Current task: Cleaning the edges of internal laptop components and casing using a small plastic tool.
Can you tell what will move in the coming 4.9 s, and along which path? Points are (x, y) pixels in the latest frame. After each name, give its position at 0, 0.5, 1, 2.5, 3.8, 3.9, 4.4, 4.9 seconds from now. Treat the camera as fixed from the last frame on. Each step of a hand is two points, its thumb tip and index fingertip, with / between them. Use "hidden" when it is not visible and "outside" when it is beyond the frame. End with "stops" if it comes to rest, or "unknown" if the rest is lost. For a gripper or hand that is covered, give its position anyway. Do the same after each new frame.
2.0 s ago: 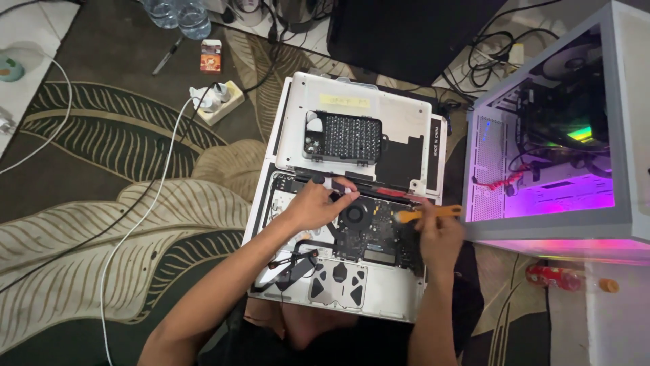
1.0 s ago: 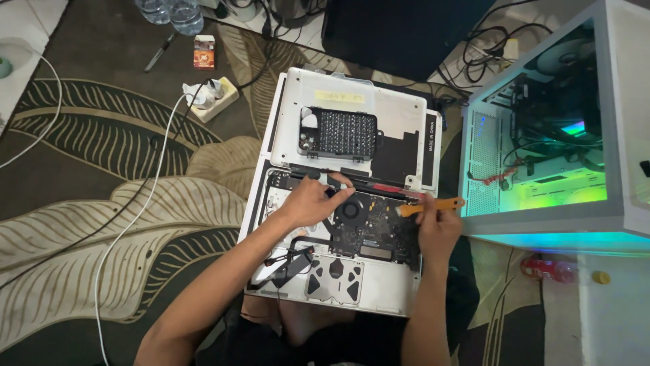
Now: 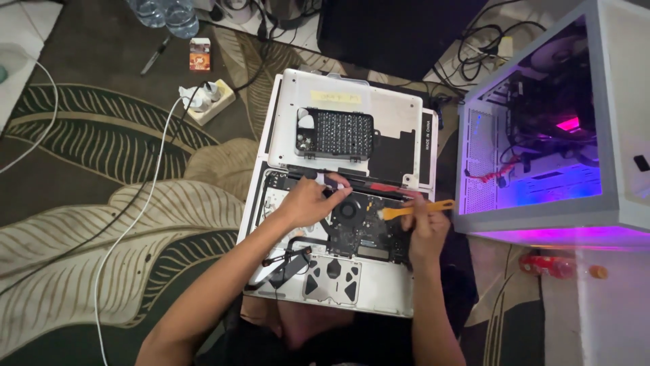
small orange-handled brush: (416, 209) (408, 210) (399, 212) (403, 210) (400, 210) (401, 214) (398, 212) (399, 217)
right hand: (421, 197)/(404, 210) (409, 199)/(395, 213) (396, 205)/(384, 214) (403, 201)/(388, 213) (401, 203)/(387, 214) (401, 204)/(387, 221) (395, 206)/(384, 213) (391, 211)/(383, 219)

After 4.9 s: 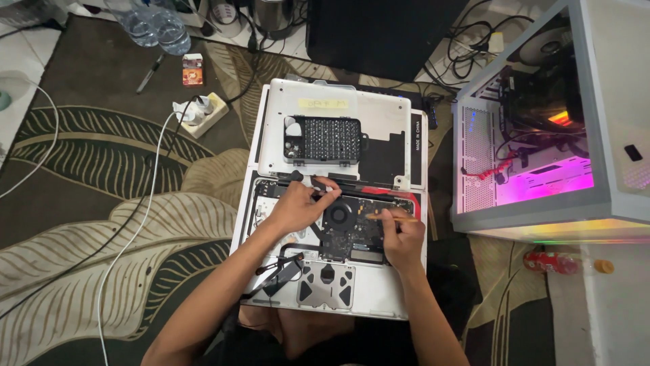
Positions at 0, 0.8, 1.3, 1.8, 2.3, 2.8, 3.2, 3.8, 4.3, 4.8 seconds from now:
right hand: (385, 211)/(377, 221) (391, 211)/(384, 225) (390, 209)/(383, 223) (391, 209)/(384, 222) (392, 209)/(382, 220) (393, 206)/(383, 219) (390, 207)/(382, 224) (394, 208)/(386, 218) stops

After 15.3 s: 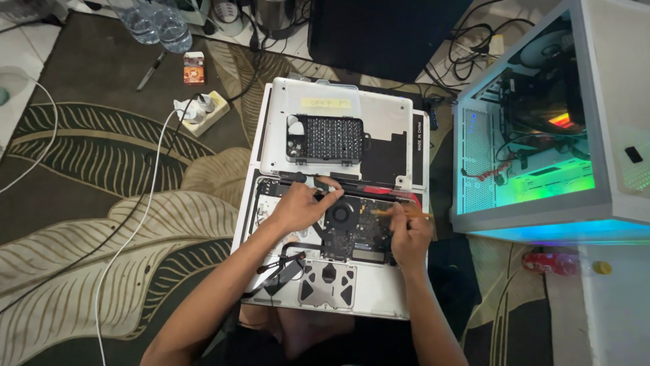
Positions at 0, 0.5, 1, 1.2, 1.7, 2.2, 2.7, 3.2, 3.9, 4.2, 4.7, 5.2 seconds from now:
left hand: (335, 200)/(339, 196) (336, 200)/(339, 195) (337, 201)/(337, 195) (337, 201)/(338, 195) (336, 194)/(330, 208) (335, 200)/(338, 197) stops

